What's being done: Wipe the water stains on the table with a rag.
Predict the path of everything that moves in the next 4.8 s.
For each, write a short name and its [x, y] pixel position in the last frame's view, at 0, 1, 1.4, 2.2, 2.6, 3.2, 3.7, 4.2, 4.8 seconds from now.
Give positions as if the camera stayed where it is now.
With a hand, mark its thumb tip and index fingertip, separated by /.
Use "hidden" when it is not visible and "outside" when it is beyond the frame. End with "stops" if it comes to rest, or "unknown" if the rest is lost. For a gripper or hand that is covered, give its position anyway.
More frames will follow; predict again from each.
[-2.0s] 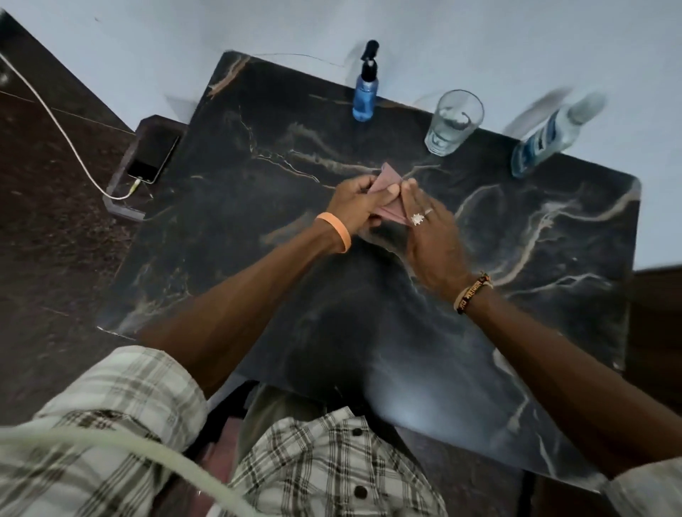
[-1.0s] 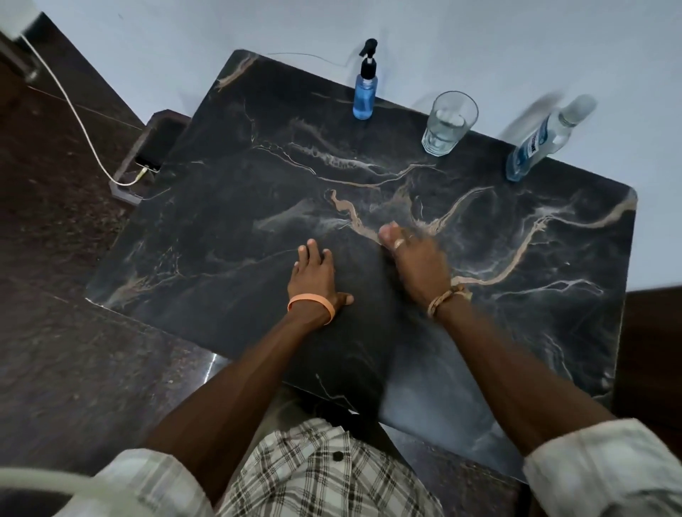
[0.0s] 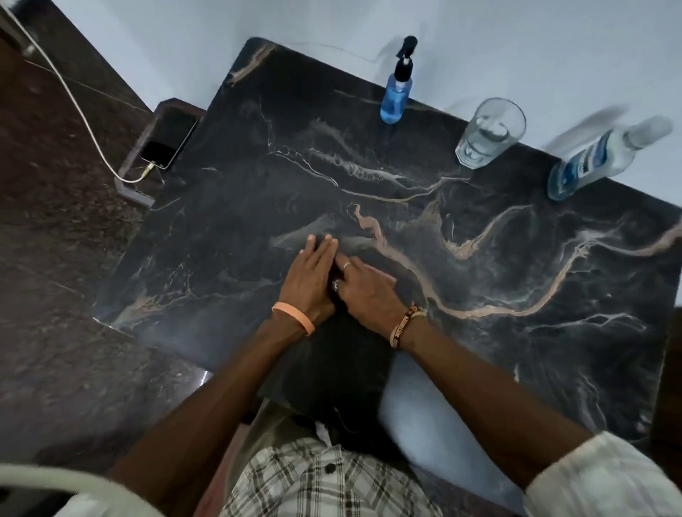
pink folded rag: [378, 275] [417, 233] [454, 240] [517, 257] [502, 333] [493, 374] [453, 369] [380, 336] [355, 355]
left hand: [336, 289]/[328, 238] [382, 253]/[388, 229] [431, 257]/[442, 233] [451, 282]/[462, 250] [487, 321]/[500, 304] [459, 343]/[467, 333] [419, 368]/[425, 355] [336, 347]/[346, 337] [340, 314]/[350, 304]
right hand: [330, 277]/[323, 251] [411, 258]/[410, 227] [455, 267]/[451, 233] [519, 280]/[520, 254] [507, 349]/[502, 315] [500, 385]/[499, 360] [455, 381]/[447, 353] [392, 352]/[381, 329] [362, 354]/[356, 337]

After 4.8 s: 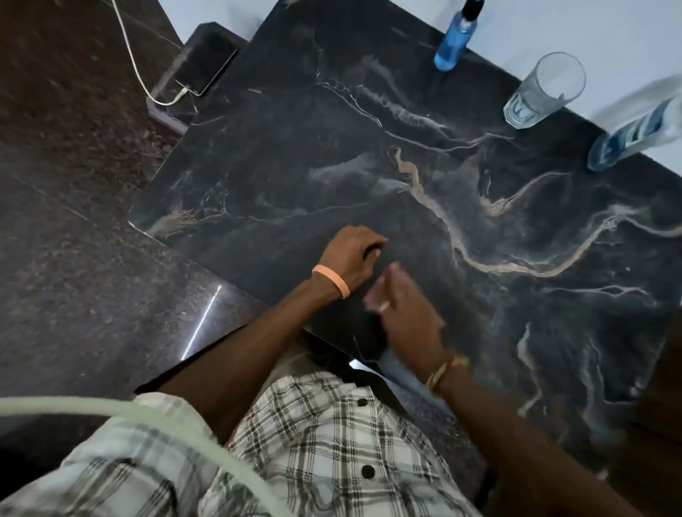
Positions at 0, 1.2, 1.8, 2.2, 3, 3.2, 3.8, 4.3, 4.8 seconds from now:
pink folded rag: [380, 292] [342, 210] [405, 172] [390, 164] [382, 113] [317, 72] [285, 149] [300, 240] [311, 270]
left hand: [373, 250]/[382, 242] [325, 219]/[330, 198] [370, 200]/[382, 175] [371, 153]/[379, 130] [356, 130]/[366, 108] [297, 89]/[300, 68] [261, 135]/[267, 126] [265, 196]/[268, 184] [278, 234]/[274, 214]
right hand: [388, 291]/[383, 276] [334, 234]/[325, 214] [393, 189]/[389, 179] [391, 179]/[389, 160] [383, 114]/[382, 101] [315, 86]/[308, 76] [297, 164]/[277, 144] [303, 255]/[291, 244] [323, 290]/[303, 271]

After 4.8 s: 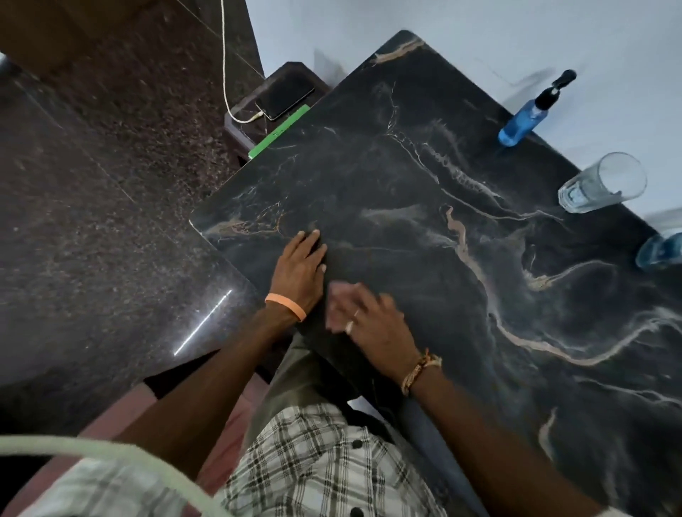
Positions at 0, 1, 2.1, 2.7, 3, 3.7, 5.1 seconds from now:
pink folded rag: [343, 305] [318, 286] [471, 365] [590, 404] [570, 416] [592, 352] [428, 153]
left hand: [319, 264]/[320, 244] [263, 276]/[268, 259] [432, 353]/[437, 346] [517, 385]/[535, 378] [543, 383]/[572, 370] [558, 339]/[580, 331] [377, 163]/[387, 155]
right hand: [350, 328]/[335, 304] [291, 317]/[282, 304] [453, 379]/[455, 342] [561, 411]/[574, 395] [525, 402]/[542, 379] [556, 349]/[566, 329] [427, 183]/[431, 150]

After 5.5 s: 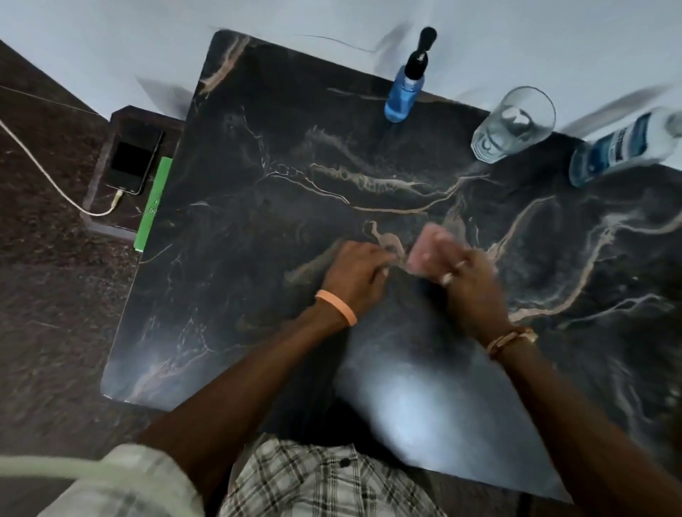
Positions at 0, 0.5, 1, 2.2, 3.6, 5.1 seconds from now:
pink folded rag: [429, 252] [421, 216] [413, 268] [469, 330] outside [655, 422]
left hand: [380, 272]/[391, 260] [356, 253]/[367, 232] [387, 325]/[393, 300] [438, 359]/[445, 342] outside [636, 400]/[636, 372]
right hand: [434, 281]/[416, 257] [416, 242]/[429, 207] [421, 291]/[412, 277] [464, 357]/[461, 325] outside [657, 467]/[660, 462]

